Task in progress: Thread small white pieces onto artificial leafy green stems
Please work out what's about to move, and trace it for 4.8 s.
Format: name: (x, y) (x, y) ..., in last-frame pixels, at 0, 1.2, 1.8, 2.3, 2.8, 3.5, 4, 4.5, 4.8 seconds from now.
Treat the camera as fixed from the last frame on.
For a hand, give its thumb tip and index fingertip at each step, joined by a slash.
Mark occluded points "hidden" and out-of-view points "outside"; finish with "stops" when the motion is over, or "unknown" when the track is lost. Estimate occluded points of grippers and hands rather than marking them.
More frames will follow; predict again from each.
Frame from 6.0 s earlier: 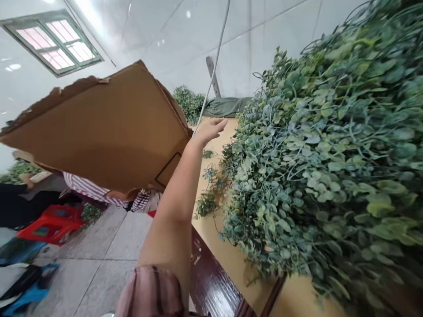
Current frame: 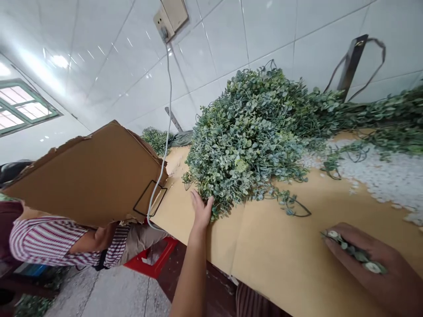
leafy green sprig with white pieces: (354, 251) hidden outside outside outside outside outside outside outside
leafy green sprig with looped stem: (291, 203) (291, 203) (258, 171) (287, 188) stops
small white plastic piece: hidden hidden hidden hidden hidden (409, 248) (399, 249) (389, 251) (383, 252)
left hand: (209, 197)/(193, 189) (286, 210)/(295, 186) (280, 168)/(278, 154) (343, 193)/(341, 191) (389, 202)/(387, 206) (416, 249)/(414, 249) (394, 241)/(380, 233) (390, 250)/(391, 247) (409, 267)/(387, 252)
right hand: (325, 240)/(330, 249) outside outside outside outside outside outside outside (420, 273)/outside

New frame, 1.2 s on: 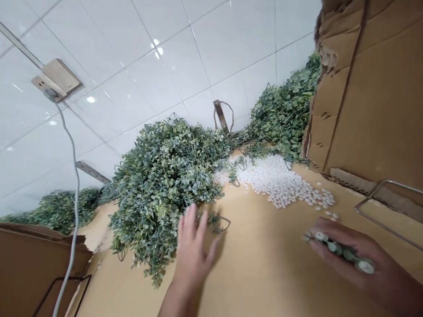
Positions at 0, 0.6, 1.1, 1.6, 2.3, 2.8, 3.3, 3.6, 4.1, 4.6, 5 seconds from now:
leafy green sprig with white pieces: (340, 251) (329, 252) (331, 236) (325, 225) (290, 233) (290, 237) (290, 242) (288, 244) stops
leafy green sprig with looped stem: (216, 222) (191, 202) (209, 211) stops
small white plastic piece: hidden hidden hidden hidden (266, 225) (263, 229) (260, 234) (258, 236) (262, 239) (266, 240) (266, 239)
left hand: (208, 235)/(205, 212) (205, 192)/(202, 181) (238, 199)/(239, 197) (259, 195)/(260, 197) (267, 225)/(268, 224) (259, 225)/(258, 221) (260, 233)/(263, 228) (267, 241)/(261, 234) (268, 241)/(263, 238) stops
right hand: (315, 243)/(321, 258) (309, 243)/(316, 258) (307, 231)/(324, 248) (299, 223)/(302, 230) (274, 231)/(280, 242) (275, 234)/(284, 246) (274, 238)/(284, 250) (273, 240)/(285, 251) (271, 242)/(282, 255) (273, 242)/(286, 253) (274, 243)/(285, 255)

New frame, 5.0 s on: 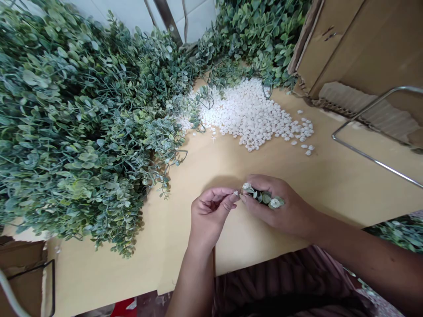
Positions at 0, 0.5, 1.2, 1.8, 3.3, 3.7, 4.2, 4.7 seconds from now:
small leafy green sprig: hidden hidden hidden hidden (159, 169) (170, 188) (216, 174) (228, 175)
leafy green sprig with looped stem: (169, 171) (169, 171) (169, 171) (169, 171) (125, 205) (125, 229) (140, 181) (155, 191)
left hand: (239, 196)/(233, 193) (240, 195)/(233, 184) (241, 192)/(237, 187) (248, 191)/(244, 189) (137, 211)/(144, 205) (169, 225)/(172, 218) (141, 191)/(145, 187) (159, 210)/(142, 192)
right hand: (245, 195)/(257, 205) (246, 193)/(259, 203) (247, 191)/(261, 202) (246, 190)/(258, 201) (254, 249)/(235, 223) (184, 205)/(176, 192) (228, 176)/(221, 177) (231, 184)/(228, 171)

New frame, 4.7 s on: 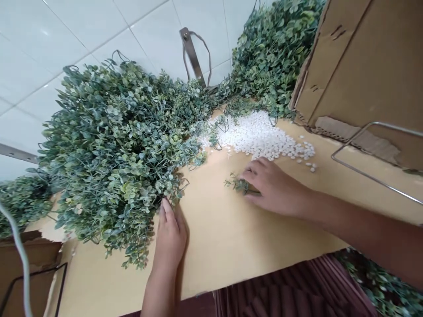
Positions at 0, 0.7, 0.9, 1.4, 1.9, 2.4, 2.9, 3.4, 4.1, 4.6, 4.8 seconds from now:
small leafy green sprig: (242, 185) (293, 184) (295, 183) (297, 178) (270, 188) (262, 191) (261, 200) stops
left hand: (178, 215)/(165, 198) (254, 168)/(255, 160) (255, 161)/(255, 162) (238, 163)/(241, 165) (253, 193)/(252, 194) (244, 193)/(239, 188) (240, 194)/(237, 189) (242, 195)/(238, 193) (250, 197)/(244, 194) stops
right hand: (245, 193)/(242, 182) (291, 177)/(284, 175) (287, 176)/(285, 179) (298, 168)/(292, 162) (269, 189)/(265, 180) (265, 195)/(263, 190) (258, 196)/(254, 198) (252, 196)/(249, 198) (252, 198)/(252, 201) (253, 199)/(256, 203) (253, 199)/(256, 203)

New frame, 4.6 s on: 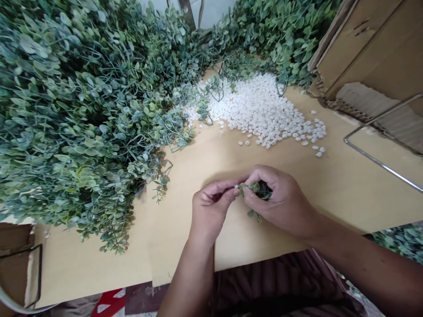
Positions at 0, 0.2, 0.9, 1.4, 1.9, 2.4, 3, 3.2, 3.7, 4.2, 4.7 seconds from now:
small leafy green sprig: (255, 194) (255, 194) (255, 195) (256, 195) (255, 197) (256, 197) (255, 198) (254, 194) (255, 186) (246, 188) (261, 187)
small white plastic piece: (236, 187) (236, 187) (238, 187) (237, 187) (238, 188) (238, 187) (239, 184) (239, 183) (243, 171) (249, 172) (262, 168)
left hand: (246, 189)/(239, 184) (246, 189)/(240, 184) (241, 188)/(242, 184) (247, 191)/(237, 185) (248, 193)/(238, 185) (249, 192)/(239, 185) (252, 194)/(243, 190) (243, 187)/(238, 181) (252, 185)/(242, 186) (239, 184)/(231, 186) (242, 144)/(245, 141)
right hand: (247, 188)/(250, 194) (247, 188)/(250, 193) (248, 191)/(251, 196) (248, 189)/(252, 195) (248, 190)/(252, 196) (249, 190)/(254, 196) (247, 192)/(250, 197) (246, 186)/(247, 190) (245, 177)/(247, 176) (246, 184)/(245, 187) (259, 174)/(269, 187)

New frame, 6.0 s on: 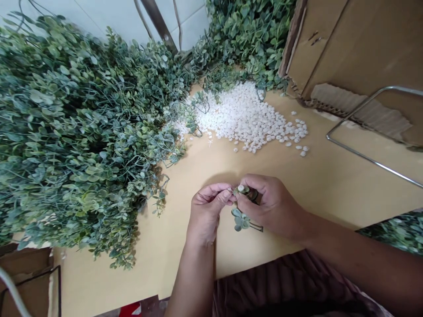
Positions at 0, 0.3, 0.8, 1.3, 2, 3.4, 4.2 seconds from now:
small leafy green sprig: (245, 206) (246, 206) (246, 205) (244, 204) (243, 197) (251, 194) (251, 196)
small white plastic piece: (241, 188) (242, 188) (241, 188) (241, 186) (241, 179) (255, 185) (255, 187)
small white plastic piece: (230, 190) (230, 189) (232, 190) (230, 189) (231, 184) (243, 185) (246, 188)
left hand: (235, 191)/(229, 188) (236, 192)/(228, 189) (238, 193)/(231, 191) (237, 192)/(231, 188) (224, 193)/(222, 184) (232, 165)/(235, 159) (229, 146)/(231, 142)
right hand: (239, 195)/(250, 205) (241, 197)/(253, 205) (240, 194)/(248, 205) (238, 192)/(241, 204) (236, 188)/(244, 198) (238, 189)/(245, 196) (245, 190)/(240, 193)

